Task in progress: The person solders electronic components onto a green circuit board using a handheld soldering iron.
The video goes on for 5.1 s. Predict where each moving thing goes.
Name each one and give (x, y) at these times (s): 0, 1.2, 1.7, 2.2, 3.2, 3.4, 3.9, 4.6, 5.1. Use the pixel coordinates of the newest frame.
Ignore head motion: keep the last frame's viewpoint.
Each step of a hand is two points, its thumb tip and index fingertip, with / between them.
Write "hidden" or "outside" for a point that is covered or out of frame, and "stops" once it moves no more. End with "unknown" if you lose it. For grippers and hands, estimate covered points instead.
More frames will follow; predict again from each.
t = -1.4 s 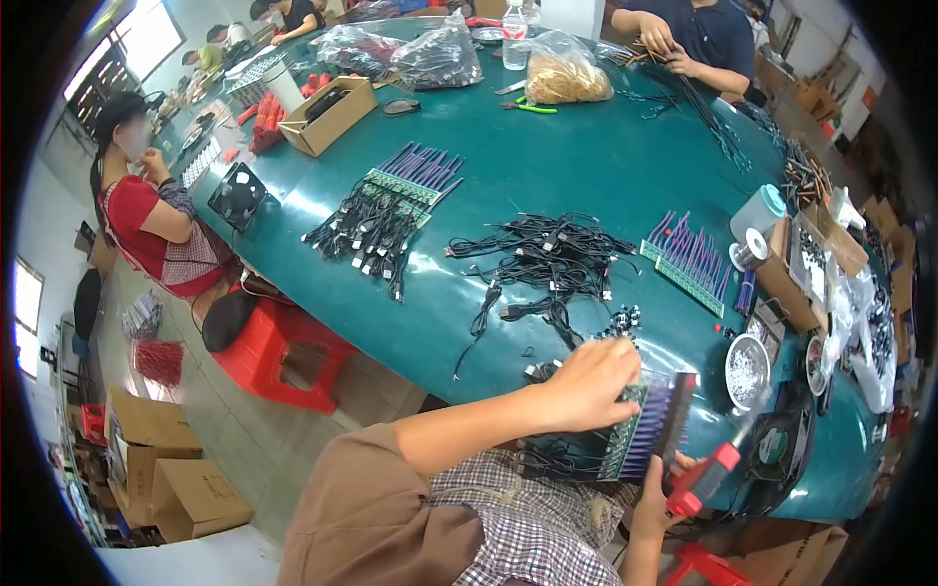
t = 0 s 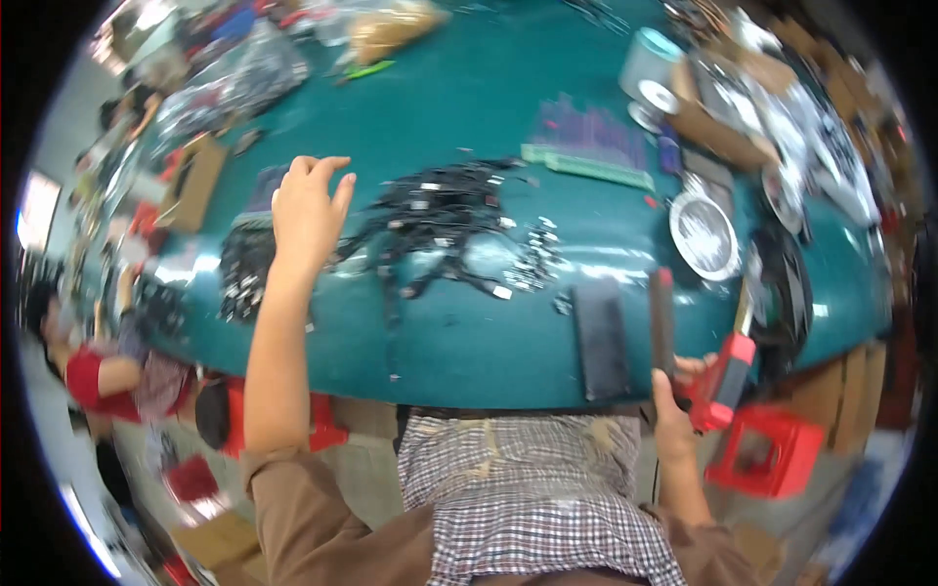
red soldering gun: (725, 378) (711, 369) (649, 340) (640, 349) (721, 418) (716, 432) (707, 444) (697, 447) (697, 422)
dark metal bar with red patch: (663, 325) (666, 302) (613, 310) (610, 312) (617, 336) stops
green circuit board with purple wires: (588, 166) (621, 315) (585, 357) (580, 357) stops
small black three-pin component: hidden hidden hidden hidden (521, 289) (530, 305) (543, 315) stops
left hand: (357, 182)/(348, 167) (609, 307)/(591, 293) (578, 340)/(557, 340) (574, 360)/(555, 355) (519, 296)/(515, 291) (522, 307)/(521, 300) (536, 321)/(534, 308) stops
right hand: (652, 377)/(695, 356) (654, 354)/(713, 340) (619, 357)/(658, 332) (619, 362)/(652, 339) (652, 443)/(688, 396) (638, 456)/(667, 416) (642, 452)/(656, 438) (626, 471)/(639, 450) (658, 473)/(663, 416)

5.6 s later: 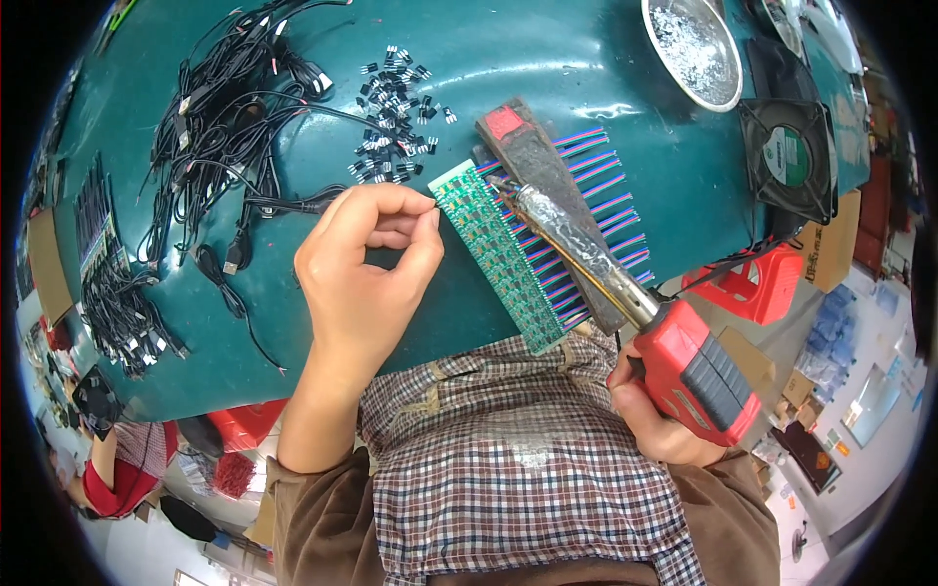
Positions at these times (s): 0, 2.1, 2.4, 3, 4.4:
red soldering gun: (684, 356) (670, 341) stops
right hand: (608, 396)/(617, 366) (600, 377)/(604, 350) stops

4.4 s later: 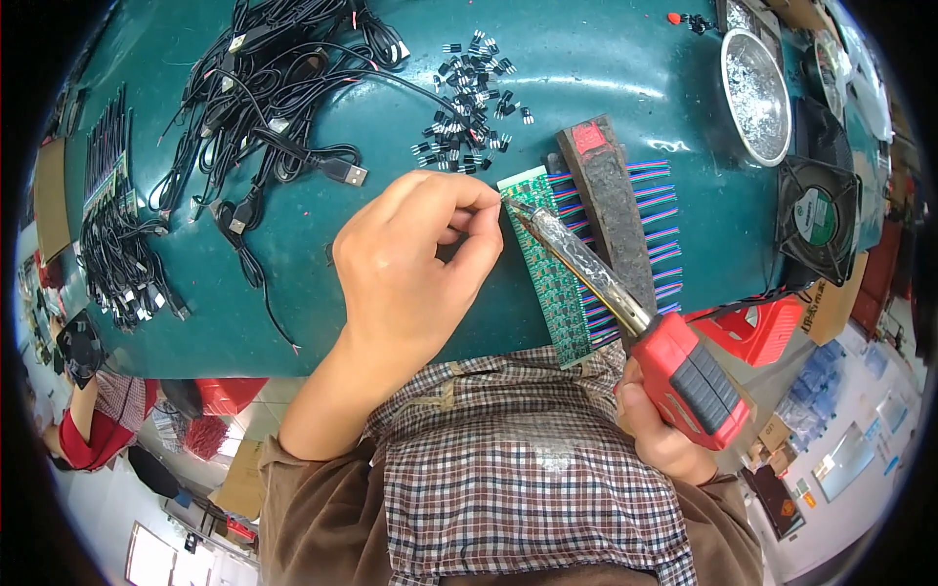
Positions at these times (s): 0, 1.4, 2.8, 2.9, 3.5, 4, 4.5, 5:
red soldering gun: (680, 366) (694, 374) (675, 370) (675, 370) (680, 373) (676, 373) (676, 375) (701, 375)
small black three-pin component: hidden (456, 163) (505, 213) stops
left hand: (479, 212)/(481, 199) (435, 188)/(434, 171) (490, 226)/(489, 211) stops

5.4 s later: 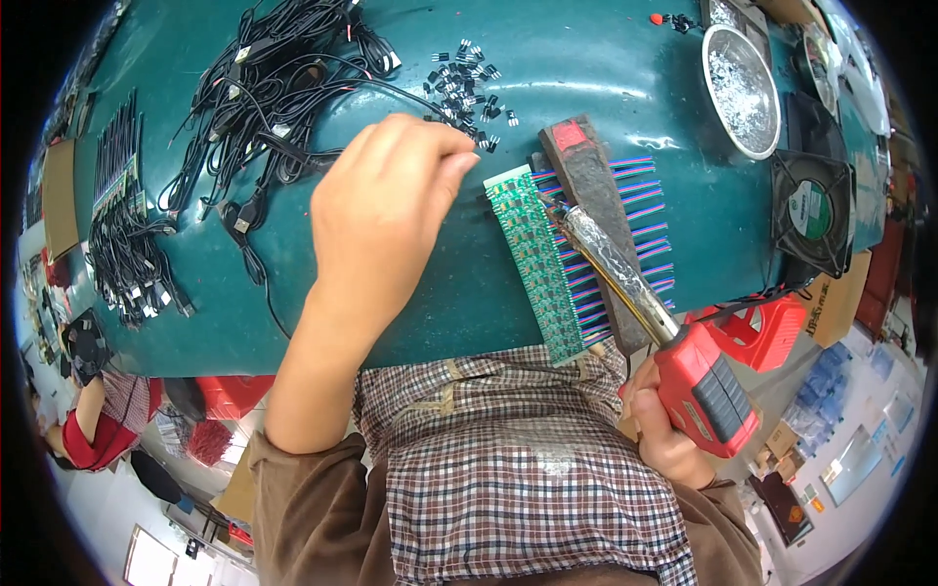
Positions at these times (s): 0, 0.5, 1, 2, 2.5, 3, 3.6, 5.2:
red soldering gun: (699, 377) (693, 379) (676, 379) (672, 380) (672, 383) (692, 384) (694, 387) (673, 389)
small black three-pin component: (475, 152) (493, 227) (501, 226) (503, 227) (504, 227) (495, 227) stops
left hand: (461, 168)/(458, 150) (480, 237)/(479, 223) (487, 236)/(488, 225) (481, 235)/(488, 222) (480, 236)/(487, 223) (468, 224)/(467, 212) (428, 186)/(420, 171) unknown

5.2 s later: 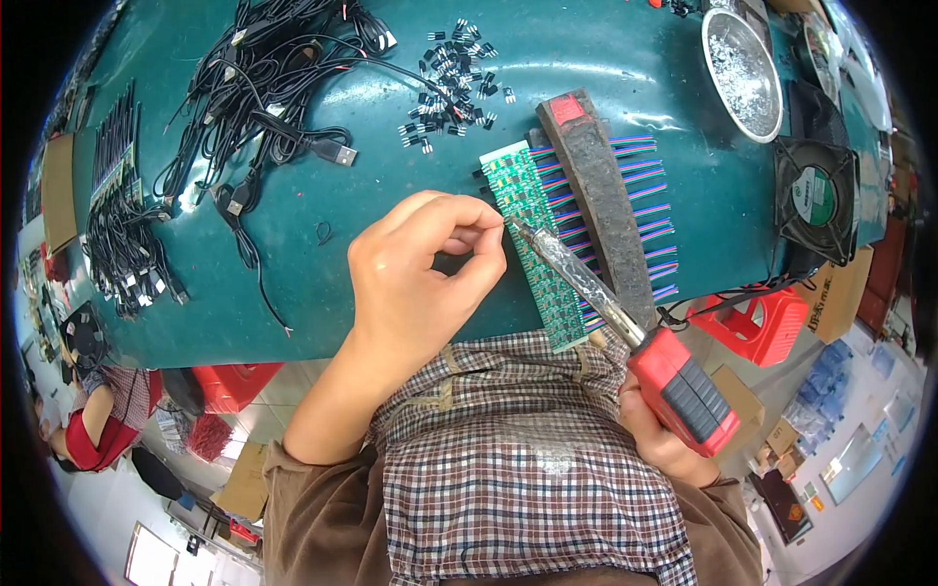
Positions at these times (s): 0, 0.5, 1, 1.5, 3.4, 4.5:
small black three-pin component: hidden hidden hidden (431, 143) (511, 235) (511, 234)

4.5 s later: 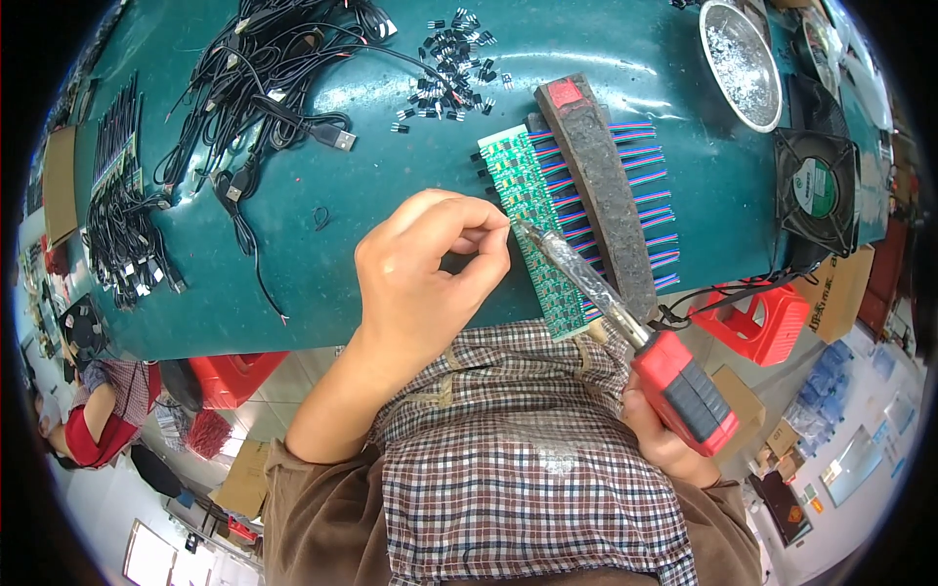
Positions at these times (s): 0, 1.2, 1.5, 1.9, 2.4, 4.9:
red soldering gun: (679, 378) (698, 381) (696, 380) (695, 380) stops
small black three-pin component: hidden (412, 155) (408, 166) (414, 181) (504, 237) (513, 235)
left hand: (489, 230)/(496, 217) (405, 167)/(398, 152) (396, 178)/(397, 164) (393, 184)/(404, 166) (486, 242)/(485, 233) (498, 242)/(498, 234)

